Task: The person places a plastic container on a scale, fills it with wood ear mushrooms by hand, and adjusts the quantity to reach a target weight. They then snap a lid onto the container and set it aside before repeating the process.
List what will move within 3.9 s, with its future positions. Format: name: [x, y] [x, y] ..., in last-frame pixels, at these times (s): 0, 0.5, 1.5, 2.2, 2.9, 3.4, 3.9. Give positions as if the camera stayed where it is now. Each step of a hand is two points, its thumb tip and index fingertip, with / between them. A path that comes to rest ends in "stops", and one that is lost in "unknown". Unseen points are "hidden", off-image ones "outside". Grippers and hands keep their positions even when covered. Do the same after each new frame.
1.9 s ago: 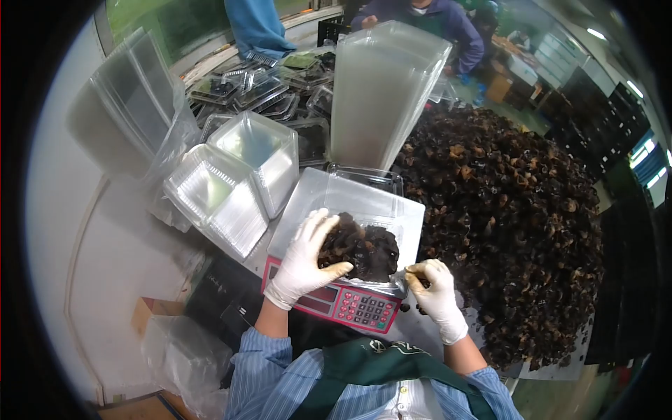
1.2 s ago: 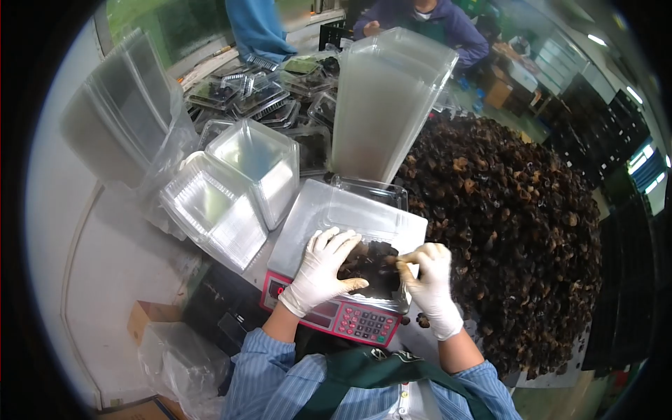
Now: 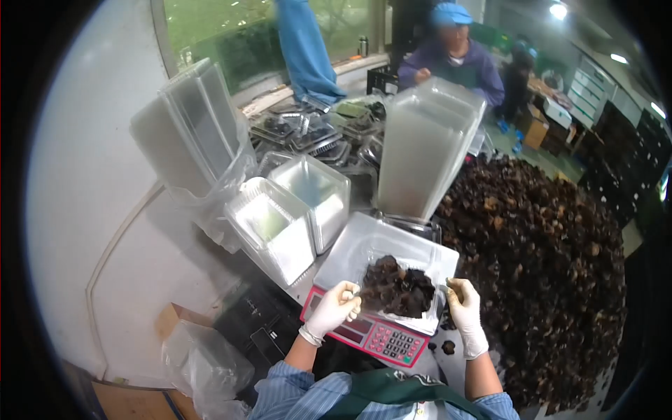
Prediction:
clear plastic clamshell container: [400, 275] [395, 285] [394, 294] [427, 330] [279, 121] [279, 121] hidden
clear plastic clamshell container: [284, 202] [284, 202] [284, 202] [284, 202] [284, 202] [284, 202] [261, 158]
left hand: [359, 301]/[359, 291] [336, 290]/[346, 292] [353, 311]/[352, 298] [393, 332]/[414, 297] [270, 143]/[260, 133] [249, 191]/[247, 188] [226, 166]/[222, 160]
right hand: [445, 291]/[446, 282] [436, 306]/[435, 290] [424, 323]/[426, 314] [439, 333]/[441, 322] [455, 333]/[456, 329] [438, 360]/[440, 355] [433, 367]/[434, 362]

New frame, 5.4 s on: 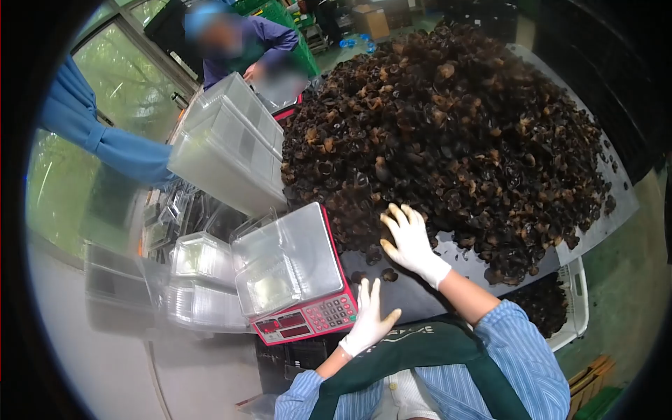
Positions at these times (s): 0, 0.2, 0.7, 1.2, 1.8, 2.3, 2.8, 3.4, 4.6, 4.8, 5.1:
handful of wood ear mushrooms: hidden hidden hidden hidden [394, 279] [396, 286] [384, 274] [267, 284] hidden hidden hidden
handful of wood ear mushrooms: hidden hidden hidden hidden [420, 276] [426, 288] [413, 257] [380, 247] hidden hidden hidden
left hand: [397, 313]/[374, 281] [398, 296]/[370, 266] [401, 281]/[374, 250] [403, 292]/[378, 257] [404, 290]/[376, 257] [402, 295]/[392, 272] [377, 260]/[382, 259] [263, 275]/[262, 268] [244, 292]/[235, 279] [291, 291]/[286, 276] [384, 270]/[379, 244]
right hand: [386, 241]/[385, 218] [389, 276]/[387, 267] [385, 264]/[380, 241] [395, 285]/[389, 262] [419, 310]/[416, 272] [420, 300]/[416, 281] [413, 260]/[410, 249] [375, 229]/[366, 231] [404, 248]/[400, 237] [401, 282]/[394, 278] [397, 266]/[393, 240]

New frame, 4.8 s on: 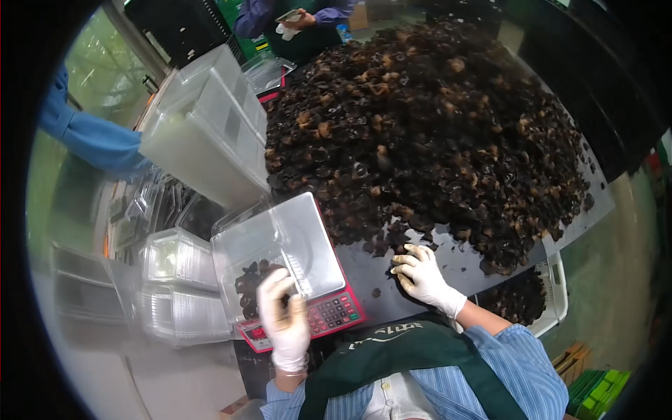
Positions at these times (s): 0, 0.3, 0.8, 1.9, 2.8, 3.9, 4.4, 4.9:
handful of wood ear mushrooms: hidden hidden [446, 254] [414, 225] hidden hidden hidden hidden
handful of wood ear mushrooms: hidden hidden hidden hidden hidden [403, 220] [458, 257] [454, 272]
few wood ear mushroom pieces: hidden hidden hidden hidden hidden hidden [410, 232] [404, 250]
left hand: [297, 295]/[292, 279] [382, 265]/[378, 237] [397, 258]/[397, 234] [375, 257]/[387, 249] [248, 291]/[230, 274] [393, 256]/[388, 239] [407, 230]/[405, 219] [415, 242]/[414, 237]
right hand: [402, 276]/[395, 272] [396, 259]/[393, 232] [444, 249]/[442, 246] [403, 224]/[406, 221] [306, 265]/[297, 250] [402, 218]/[400, 208] [466, 247]/[452, 244] [451, 252]/[441, 261]

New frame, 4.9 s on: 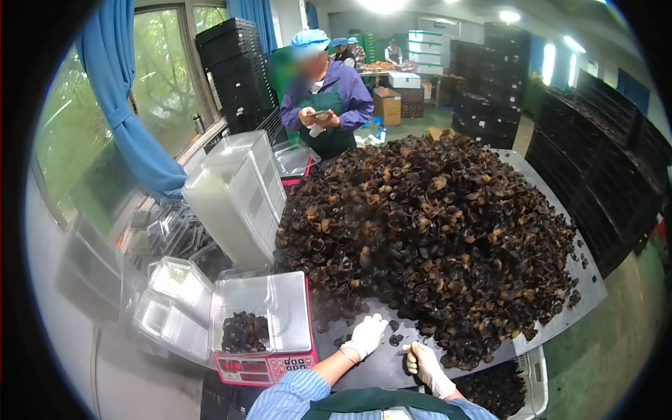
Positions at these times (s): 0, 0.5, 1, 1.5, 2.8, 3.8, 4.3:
handful of wood ear mushrooms: [413, 360] [382, 349] [235, 326] hidden hidden hidden hidden
few wood ear mushroom pieces: [367, 333] [351, 347] [228, 329] hidden hidden hidden hidden
few wood ear mushroom pieces: hidden hidden hidden hidden [326, 356] [265, 338] hidden
few wood ear mushroom pieces: hidden hidden hidden hidden [387, 322] [341, 325] [243, 326]
left hand: [383, 330]/[383, 326] [347, 344]/[355, 337] [219, 325]/[216, 312] [199, 325]/[200, 315] [330, 359]/[333, 346] [270, 337]/[267, 327] [223, 323]/[222, 311]
right hand: [412, 343]/[402, 349] [381, 338]/[376, 338] [242, 337]/[235, 312] [295, 318]/[292, 309] [382, 325]/[381, 317] [333, 332]/[332, 315] [254, 341]/[239, 312]

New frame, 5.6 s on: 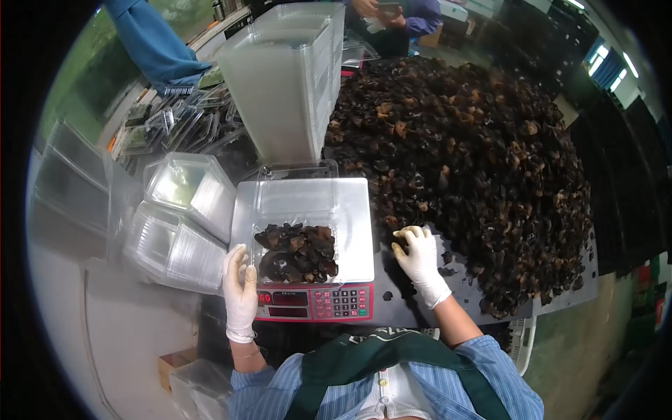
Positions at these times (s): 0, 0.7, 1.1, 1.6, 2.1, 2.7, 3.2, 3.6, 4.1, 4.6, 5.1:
small clump of wood ear mushroom: hidden hidden hidden hidden hidden [387, 254] [331, 232] hidden hidden hidden hidden
left hand: [251, 265]/[243, 247] [261, 266]/[256, 246] [286, 248]/[282, 227] [219, 259]/[219, 244] [249, 273]/[242, 261] [258, 274]/[247, 257] [279, 275]/[249, 248] [290, 269]/[273, 241] [254, 271]/[237, 248] [240, 273]/[224, 250] [260, 273]/[248, 249]
right hand: [399, 241]/[399, 237] [422, 234]/[419, 231] [316, 251]/[313, 245] [379, 215]/[375, 209] [357, 212]/[355, 205] [385, 252]/[382, 243] [330, 240]/[323, 213] [299, 278]/[287, 246] [403, 235]/[401, 224] [371, 274]/[373, 265] [368, 241]/[368, 222]

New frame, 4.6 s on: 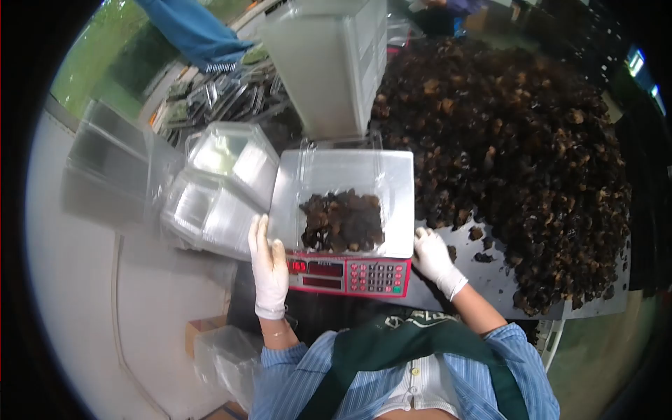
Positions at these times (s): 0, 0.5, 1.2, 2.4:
left hand: [276, 237]/[263, 215] [297, 240]/[287, 214] [283, 244]/[280, 246] [287, 241]/[281, 226]
right hand: [409, 252]/[413, 243] [409, 214]/[411, 195] [410, 209]/[402, 195] [422, 256]/[424, 250]

